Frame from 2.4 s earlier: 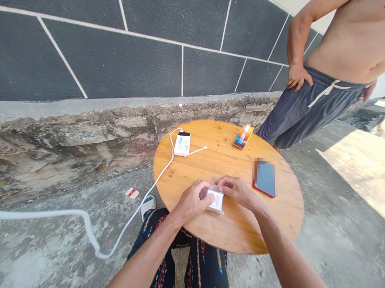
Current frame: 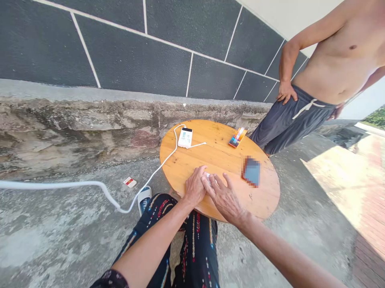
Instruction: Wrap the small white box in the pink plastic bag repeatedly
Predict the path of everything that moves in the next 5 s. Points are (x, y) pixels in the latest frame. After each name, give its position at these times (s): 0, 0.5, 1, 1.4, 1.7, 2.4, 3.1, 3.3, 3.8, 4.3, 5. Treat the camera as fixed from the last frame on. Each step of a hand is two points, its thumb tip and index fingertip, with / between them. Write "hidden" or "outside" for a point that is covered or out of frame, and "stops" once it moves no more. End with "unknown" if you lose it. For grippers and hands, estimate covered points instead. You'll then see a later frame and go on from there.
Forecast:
left hand: (205, 173)/(207, 168) (204, 173)/(206, 168) (203, 184)/(203, 168) (204, 185)/(209, 165) (209, 183)/(211, 163) (201, 183)/(208, 162) (204, 186)/(216, 170) (204, 185)/(216, 170) (205, 180)/(208, 164) (209, 178)/(209, 168) (208, 178)/(209, 170)

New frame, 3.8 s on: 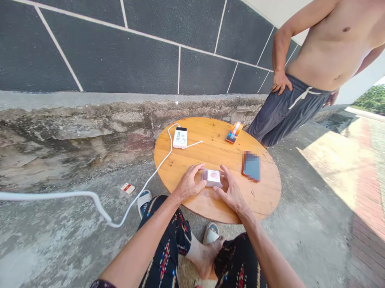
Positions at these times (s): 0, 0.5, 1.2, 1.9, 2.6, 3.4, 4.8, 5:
pink plastic bag: (212, 178) (211, 180) (211, 180) (210, 179) (215, 171) (214, 168) stops
left hand: (203, 182)/(205, 165) (208, 180)/(208, 169) (207, 180)/(207, 170) (206, 185)/(207, 166) (202, 185)/(209, 171) (203, 186)/(210, 174) (201, 166)/(199, 173) (200, 170)/(206, 162)
right hand: (215, 187)/(222, 167) (221, 184)/(224, 168) (216, 176)/(214, 173) (218, 168)/(216, 171) (225, 148)/(225, 153) (215, 167)/(218, 159) (230, 170)/(227, 169) (225, 169)/(221, 166)

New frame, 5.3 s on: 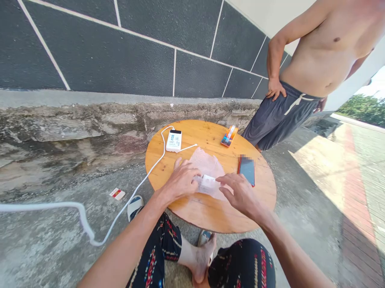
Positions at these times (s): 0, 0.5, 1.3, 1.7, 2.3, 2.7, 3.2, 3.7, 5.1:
small white box: (208, 183) (208, 183) (208, 183) (209, 175) (246, 195) stops
pink plastic bag: (208, 174) (209, 185) (206, 182) stops
left hand: (194, 182)/(201, 179) (198, 170)/(201, 164) (199, 158)/(197, 153) (199, 196)/(204, 176) (197, 199)/(200, 177) (197, 193)/(204, 180) (197, 196)/(200, 185) stops
right hand: (222, 187)/(216, 183) (226, 176)/(222, 173) (232, 158)/(230, 160) (214, 182)/(212, 165) (253, 202)/(250, 186) (225, 196)/(219, 188) (224, 204)/(217, 203) (210, 174)/(206, 174) (217, 166)/(213, 163)

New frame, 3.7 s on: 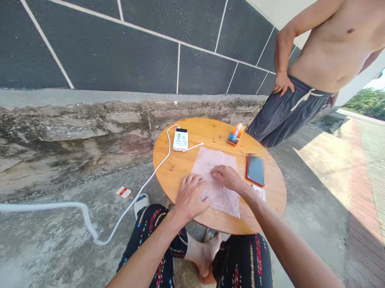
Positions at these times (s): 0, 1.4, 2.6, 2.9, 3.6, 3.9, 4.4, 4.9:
small white box: (259, 194) (259, 194) (222, 176) (213, 176) (215, 178) (215, 178) (215, 178) (217, 185)
left hand: (206, 198)/(208, 187) (206, 198)/(209, 187) (204, 195)/(207, 183) (204, 194)/(206, 180) (204, 196)/(207, 178) (202, 199)/(208, 182) (207, 194)/(211, 195) (211, 193)/(213, 195)
right hand: (219, 174)/(214, 174) (226, 166)/(221, 163) (226, 181)/(222, 165) (217, 181)/(213, 167) (221, 189)/(219, 177) (226, 208)/(222, 210) (231, 198)/(228, 200) (223, 190)/(216, 183)

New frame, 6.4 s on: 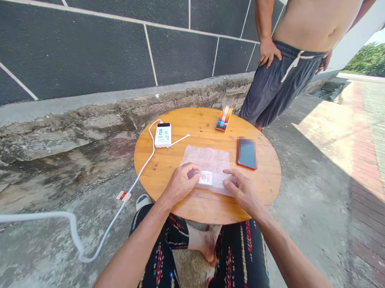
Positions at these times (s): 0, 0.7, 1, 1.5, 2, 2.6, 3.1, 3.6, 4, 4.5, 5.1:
pink plastic bag: (206, 169) (204, 166) (205, 165) (201, 167) (204, 167) (207, 164) (209, 163) (211, 162) (210, 163) (208, 164) (212, 170)
left hand: (197, 175)/(201, 173) (196, 175)/(201, 170) (196, 175)/(201, 169) (173, 179)/(171, 175) (187, 179)/(186, 182) (194, 177)/(194, 178) (195, 176)/(196, 177) (198, 184)/(203, 178) (199, 181)/(207, 180) (198, 185)/(207, 184) (197, 186)/(203, 187)
right hand: (225, 180)/(223, 173) (221, 190)/(212, 184) (211, 185)/(200, 181) (210, 183)/(205, 183) (209, 183)/(204, 182) (210, 182)/(206, 183) (210, 183)/(205, 183) (209, 183)/(205, 184) (210, 183)/(205, 183) (212, 184)/(207, 178) (223, 180)/(231, 171)

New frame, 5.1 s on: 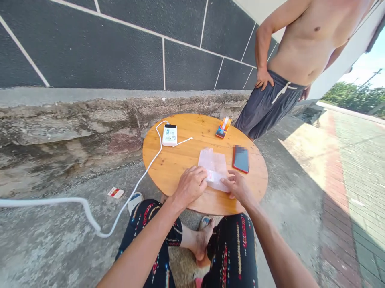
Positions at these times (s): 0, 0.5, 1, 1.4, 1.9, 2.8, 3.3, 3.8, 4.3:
pink plastic bag: (214, 169) (212, 169) (212, 170) (212, 169) (212, 168) (211, 166) (208, 165) (205, 164) (205, 162)
left hand: (202, 180)/(206, 182) (201, 180)/(206, 182) (201, 180)/(206, 181) (200, 179)/(206, 181) (201, 179)/(205, 181) (205, 181)/(209, 183) (203, 179)/(210, 173) (205, 177)/(209, 180) (205, 178)/(209, 179)

